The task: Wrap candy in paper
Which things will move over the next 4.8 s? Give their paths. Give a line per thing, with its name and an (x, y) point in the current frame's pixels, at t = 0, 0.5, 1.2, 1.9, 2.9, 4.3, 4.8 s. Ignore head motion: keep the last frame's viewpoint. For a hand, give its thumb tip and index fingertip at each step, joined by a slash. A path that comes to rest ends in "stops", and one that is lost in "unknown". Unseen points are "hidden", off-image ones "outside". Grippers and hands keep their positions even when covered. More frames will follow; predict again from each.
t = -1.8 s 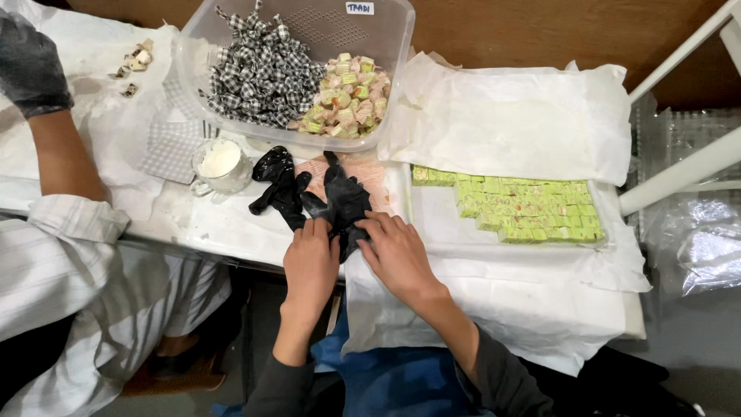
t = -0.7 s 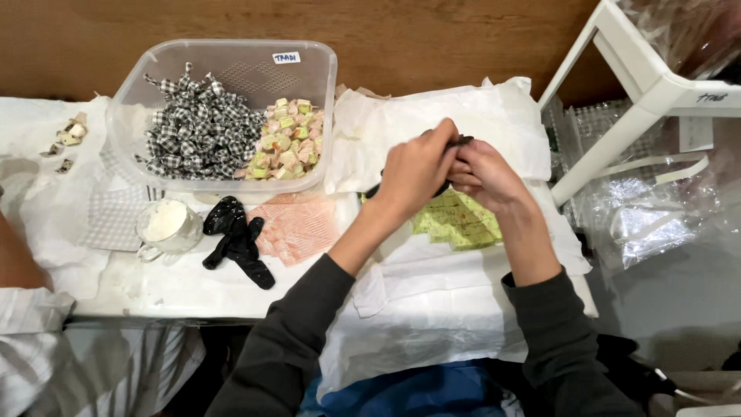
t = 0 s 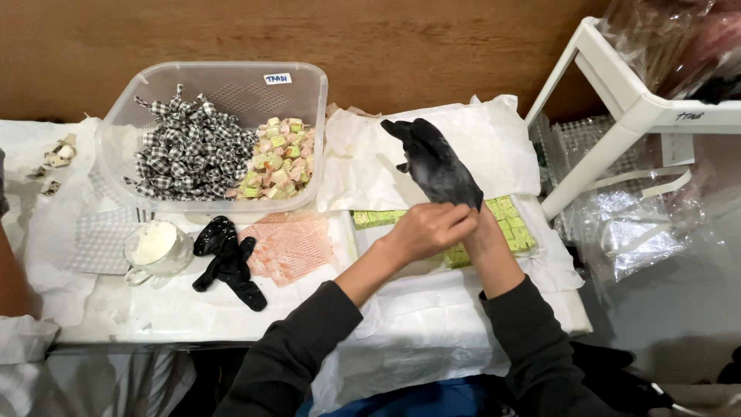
left hand: (467, 213)/(470, 216) (473, 230)/(470, 230) (372, 144)/(378, 152) (446, 214)/(441, 212) (411, 221)/(386, 227) (311, 246)/(306, 254) (170, 271)/(110, 271)
right hand: (434, 141)/(419, 135) (466, 110)/(423, 95) (438, 126)/(392, 127) (456, 118)/(425, 108) (484, 167)/(487, 165) (407, 245)/(403, 221) (157, 239)/(155, 234)

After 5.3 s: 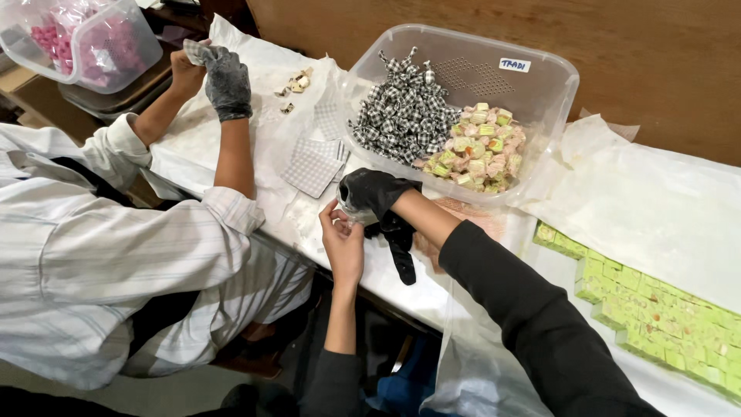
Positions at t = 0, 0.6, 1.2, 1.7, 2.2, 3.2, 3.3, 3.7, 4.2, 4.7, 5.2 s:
glass cup of white powder: (358, 207) (379, 212) (384, 208) stops
left hand: (356, 229)/(335, 202) (374, 241)/(356, 209) (369, 238)/(366, 217) (515, 236)/(529, 237) (544, 225)/(550, 203) (534, 229)/(535, 212) (533, 230)/(533, 213) (536, 227)/(537, 213) (522, 224)/(533, 215) (521, 230)/(534, 220) (520, 234)/(530, 220)
right hand: (339, 188)/(341, 182) (364, 194)/(362, 188) (414, 167)/(408, 148) (708, 169)/(695, 183) (656, 182)/(648, 190) (602, 229)/(592, 208) (635, 230)/(643, 207) (564, 198)/(575, 175) (508, 252)/(518, 235) (494, 294)/(507, 269) (510, 308)/(526, 295)

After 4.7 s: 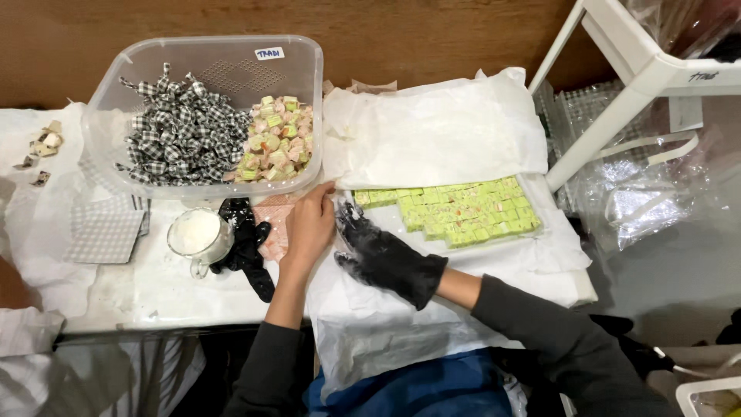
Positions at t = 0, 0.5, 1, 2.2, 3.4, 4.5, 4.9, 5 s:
translucent pink-patterned wrapper: hidden hidden hidden hidden (290, 226) (314, 214) (383, 196) (396, 193)
left hand: (326, 199)/(336, 185) (329, 202)/(335, 187) (367, 239)/(347, 256) (352, 235)/(351, 250) (294, 255)/(283, 236) (301, 215)/(311, 217) (361, 202)/(372, 203) (387, 201)/(390, 198)
right hand: (337, 264)/(339, 236) (338, 270)/(349, 251) (429, 275)/(427, 260) (390, 252)/(396, 212) (360, 240)/(357, 217) (360, 231)/(359, 216) (413, 213)/(402, 202) (430, 210)/(418, 199)

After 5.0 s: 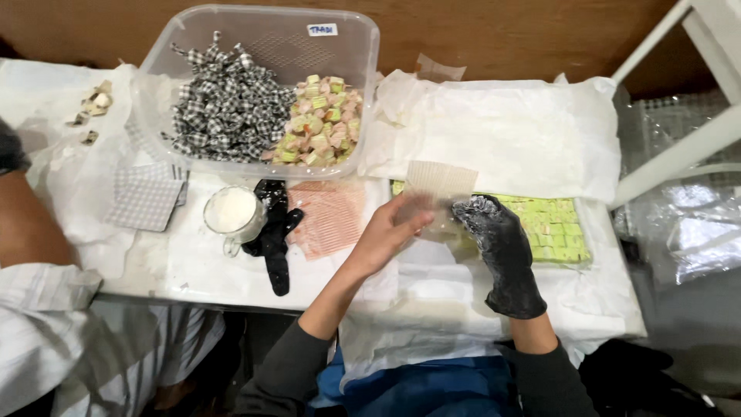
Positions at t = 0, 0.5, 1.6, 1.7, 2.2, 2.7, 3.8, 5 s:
translucent pink-patterned wrapper: (438, 197) (492, 176) (488, 162) (489, 161) (490, 160) (480, 172) (480, 181) (473, 180)
left hand: (432, 209)/(434, 204) (482, 184)/(484, 187) (480, 179)/(485, 188) (478, 179)/(484, 187) (476, 179)/(483, 182) (465, 170)/(475, 173) (459, 179)/(472, 187) (469, 185)/(467, 178)
right hand: (470, 217)/(458, 204) (523, 174)/(509, 159) (514, 169)/(503, 162) (515, 168)/(504, 161) (515, 164)/(506, 159) (500, 176)/(498, 167) (505, 187)/(496, 182) (495, 180)/(492, 174)

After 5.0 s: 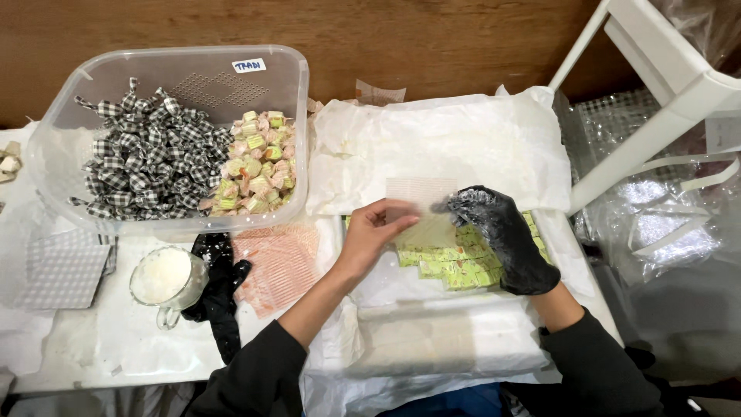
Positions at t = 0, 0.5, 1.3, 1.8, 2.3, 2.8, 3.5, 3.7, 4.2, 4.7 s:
translucent pink-patterned wrapper: (421, 212) (419, 214) (417, 204) (425, 205) (427, 202) (428, 225) (381, 209) (391, 213) (406, 228) (412, 229)
left hand: (418, 217)/(415, 209) (409, 207)/(413, 206) (403, 208)/(413, 195) (398, 212)/(413, 194) (429, 241)/(432, 198) (424, 225)/(416, 216) (371, 196)/(375, 202) (375, 199)/(377, 203) (385, 208)/(387, 208) (387, 214)/(388, 212)
right hand: (442, 212)/(439, 205) (441, 215)/(438, 208) (454, 209)/(446, 192) (448, 209)/(440, 193) (434, 230)/(438, 215) (430, 236)/(421, 227) (440, 275)/(431, 245) (414, 286)/(419, 252) (406, 283)/(419, 249) (427, 246)/(420, 234)

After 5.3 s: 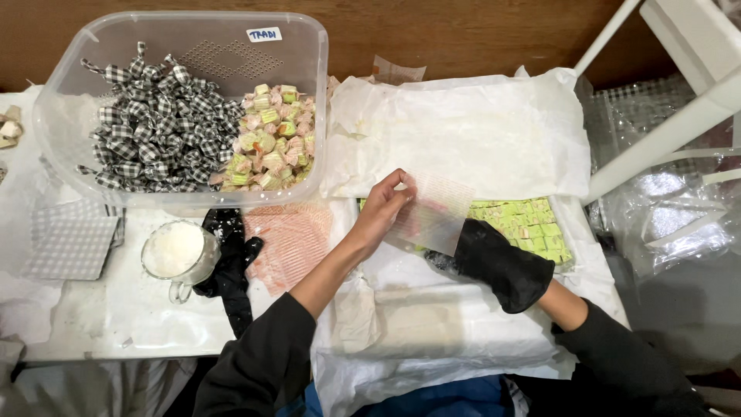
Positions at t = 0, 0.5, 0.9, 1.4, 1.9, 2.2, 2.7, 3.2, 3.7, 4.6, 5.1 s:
translucent pink-patterned wrapper: (432, 213) (434, 212) (429, 203) (421, 189) (431, 179) (433, 186) (433, 189) (430, 189) (428, 183) (430, 187) (435, 192)
green candy cube: hidden hidden hidden hidden (480, 157) (444, 176) (439, 183) (440, 178) (432, 178) (432, 182) (436, 188)
left hand: (409, 194)/(412, 192) (411, 194)/(412, 193) (405, 185)/(406, 185) (393, 176)/(394, 175) (401, 170)/(403, 168) (404, 177)/(409, 169) (413, 175)/(427, 173) (406, 184)/(416, 179) (411, 182)/(424, 175) (408, 190)/(421, 180) (416, 196)/(430, 183)
right hand: (407, 263)/(441, 232) (413, 265)/(440, 231) (458, 228)/(456, 220) (491, 179)/(485, 186) (447, 166)/(456, 158) (427, 191)/(432, 161) (430, 197)/(447, 161) (436, 185)/(442, 157) (421, 190)/(431, 159) (449, 176)/(451, 162) (460, 171)/(460, 157)

